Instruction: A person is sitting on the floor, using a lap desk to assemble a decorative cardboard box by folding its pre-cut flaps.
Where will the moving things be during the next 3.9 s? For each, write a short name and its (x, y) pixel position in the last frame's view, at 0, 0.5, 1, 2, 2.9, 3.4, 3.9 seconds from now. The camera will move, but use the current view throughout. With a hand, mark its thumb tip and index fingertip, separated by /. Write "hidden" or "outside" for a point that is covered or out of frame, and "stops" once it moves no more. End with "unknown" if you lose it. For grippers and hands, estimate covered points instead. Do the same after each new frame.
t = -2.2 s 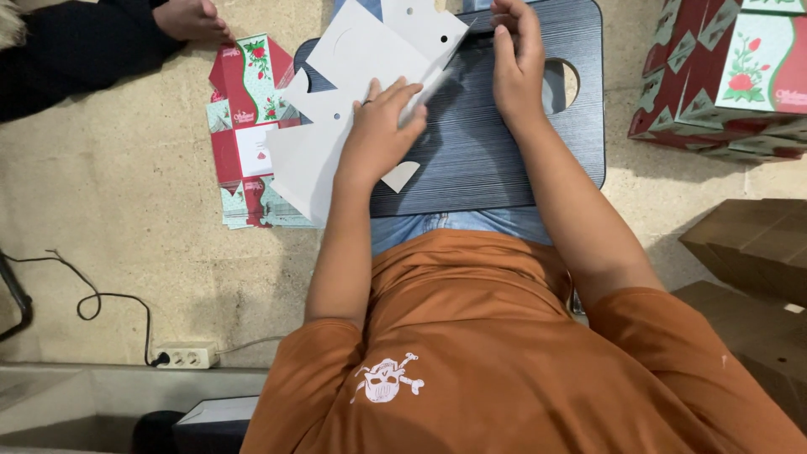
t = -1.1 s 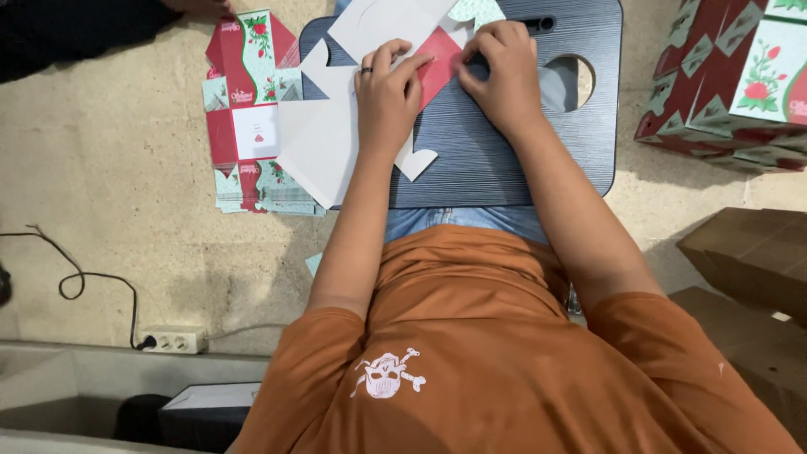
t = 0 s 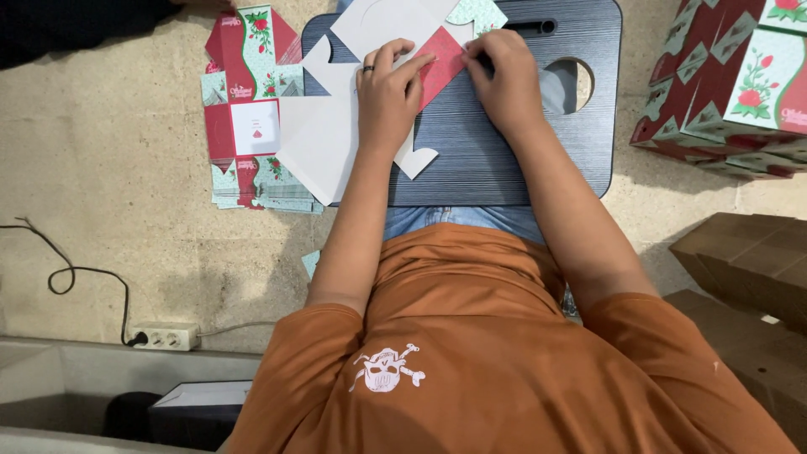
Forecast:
right hand: (466, 59)/(469, 59) (460, 65)/(471, 72) (480, 58)/(481, 61) (477, 59)/(479, 64) (467, 62)/(473, 69) (449, 72)/(456, 76) (450, 78)/(455, 82)

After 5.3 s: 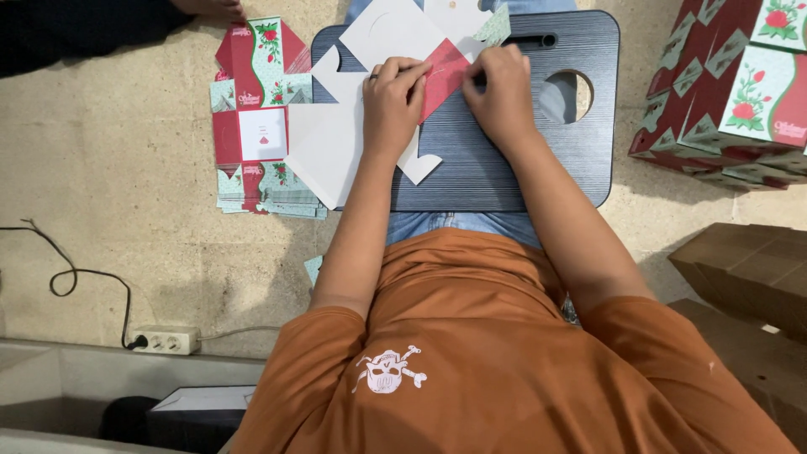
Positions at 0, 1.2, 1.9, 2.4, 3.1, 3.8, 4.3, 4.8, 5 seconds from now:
die-cut cardboard box blank, white inside with red and green print: (367, 86) (362, 83) (369, 80) (382, 80) (404, 86) (409, 95) (430, 40) stops
left hand: (422, 79)/(431, 66) (411, 70)/(420, 58) (411, 75)/(414, 48) (437, 84)/(420, 39) (438, 65)/(433, 16) (420, 68)/(426, 42) (446, 82)/(439, 66) (371, 123)/(403, 94) (350, 117)/(399, 89)
right hand: (468, 77)/(475, 81) (431, 113)/(432, 113) (539, 28)/(545, 21) (553, 8)/(520, 25) (560, 8)/(537, 13) (486, 66)/(487, 48) (525, 32)/(500, 20) (501, 52)/(483, 38) (469, 69)/(465, 50)

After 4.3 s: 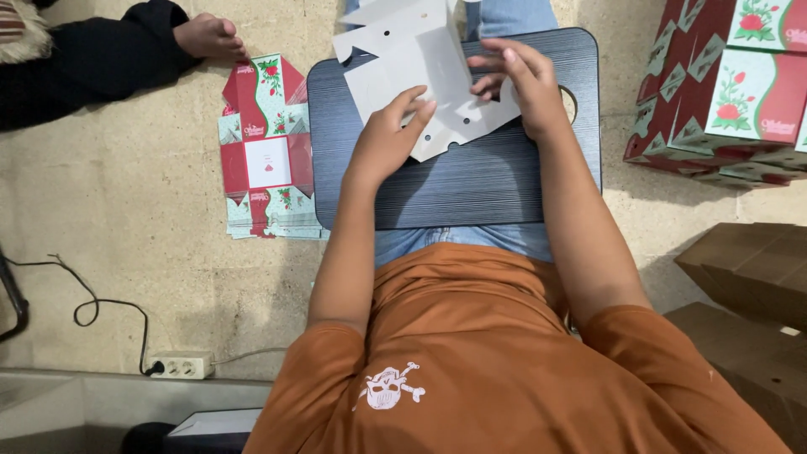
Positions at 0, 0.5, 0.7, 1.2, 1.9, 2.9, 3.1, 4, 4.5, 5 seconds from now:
die-cut cardboard box blank, white inside with red and green print: (416, 66) (413, 70) (414, 69) (419, 68) (431, 56) (429, 54) (430, 55) (430, 54) (432, 52) (443, 49)
left hand: (431, 104)/(427, 88) (367, 146)/(396, 117) (347, 141)/(391, 112) (421, 109)/(437, 80) (433, 108)/(441, 82) (425, 100)/(430, 82) (427, 100)/(431, 82) (427, 100)/(431, 81) (426, 100)/(430, 79) (426, 113)/(428, 88)
right hand: (505, 53)/(482, 43) (484, 72)/(467, 60) (455, 90)/(450, 72) (441, 98)/(437, 77) (459, 80)/(466, 81) (431, 121)/(443, 122) (446, 102)/(452, 105) (465, 70)/(474, 77) (438, 114)/(444, 113) (526, 42)/(527, 41)

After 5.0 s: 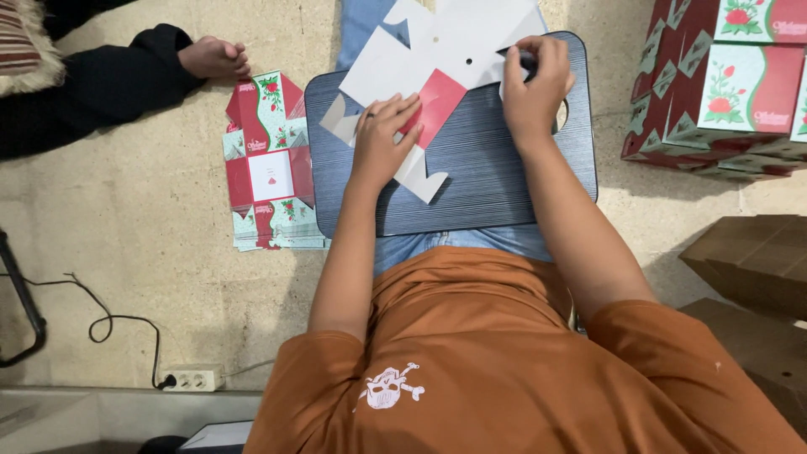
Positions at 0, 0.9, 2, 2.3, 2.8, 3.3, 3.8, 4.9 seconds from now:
die-cut cardboard box blank, white inside with red and green print: (435, 63) (432, 69) (409, 88) stops
left hand: (421, 125)/(422, 100) (423, 129)/(414, 97) (425, 115)/(446, 89) (433, 110)/(446, 88) (441, 111)/(446, 87) stops
right hand: (514, 52)/(516, 51) (523, 46)/(529, 50) (472, 74)/(474, 78) (472, 87)/(475, 93) (462, 95)/(467, 96) (455, 103)/(460, 102) (448, 114)/(452, 118) (468, 91)/(472, 96)

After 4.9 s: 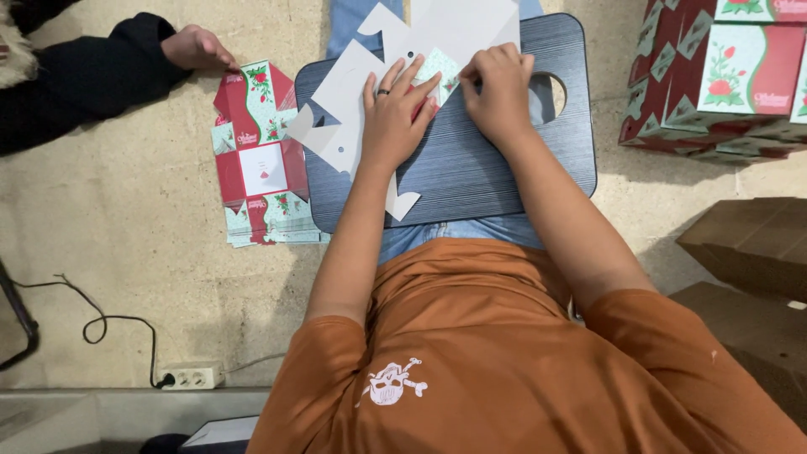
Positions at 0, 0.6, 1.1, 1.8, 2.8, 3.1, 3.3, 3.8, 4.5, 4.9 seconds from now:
die-cut cardboard box blank, white inside with red and green print: (402, 76) (384, 79) (377, 90) (389, 92) (388, 90) (389, 88) stops
left hand: (434, 98)/(442, 76) (422, 110)/(404, 66) (408, 120)/(401, 86) (448, 106)/(452, 74) (441, 101)/(453, 74) (442, 100)/(454, 72) (444, 98)/(455, 71) (448, 101)/(454, 72) (448, 102)/(454, 74) (451, 102)/(459, 79)
right hand: (463, 77)/(468, 83) (506, 45)/(499, 42) (473, 61)/(475, 48) (478, 54)/(482, 41) (464, 69)/(476, 37) (457, 75)/(473, 24) (462, 70)/(482, 17) (456, 74)/(481, 14) (465, 66)/(500, 0) (510, 37)/outside

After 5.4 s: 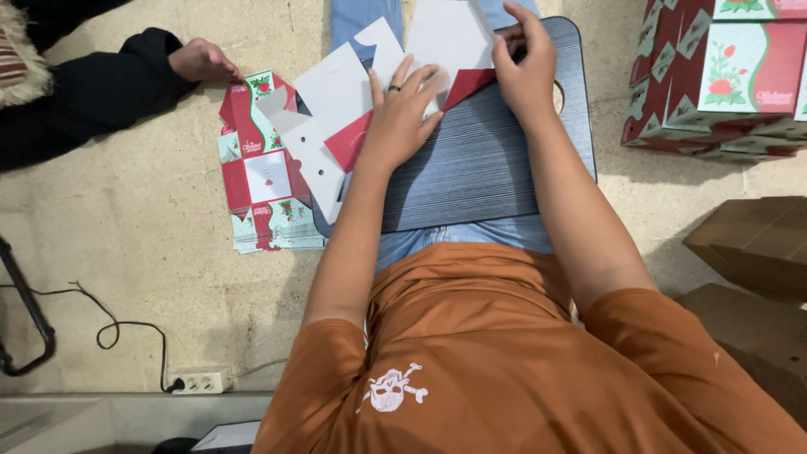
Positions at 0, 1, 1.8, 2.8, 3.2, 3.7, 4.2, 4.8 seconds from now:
die-cut cardboard box blank, white inside with red and green print: (385, 96) (393, 31) (396, 38) (392, 43) (393, 43) (394, 42) (395, 41) (410, 62)
left hand: (438, 114)/(444, 79) (370, 97)/(398, 95) (423, 100)/(421, 89) (423, 107)/(437, 87) (425, 107)/(437, 85) (423, 106)/(437, 82) (422, 109)/(439, 94) (416, 105)/(418, 102)
right hand: (502, 38)/(503, 7) (467, 80)/(459, 86) (463, 63)/(458, 54) (443, 79)/(472, 83) (434, 100)/(462, 109) (453, 77)/(471, 94) (475, 55)/(488, 74) (469, 54)/(468, 49)

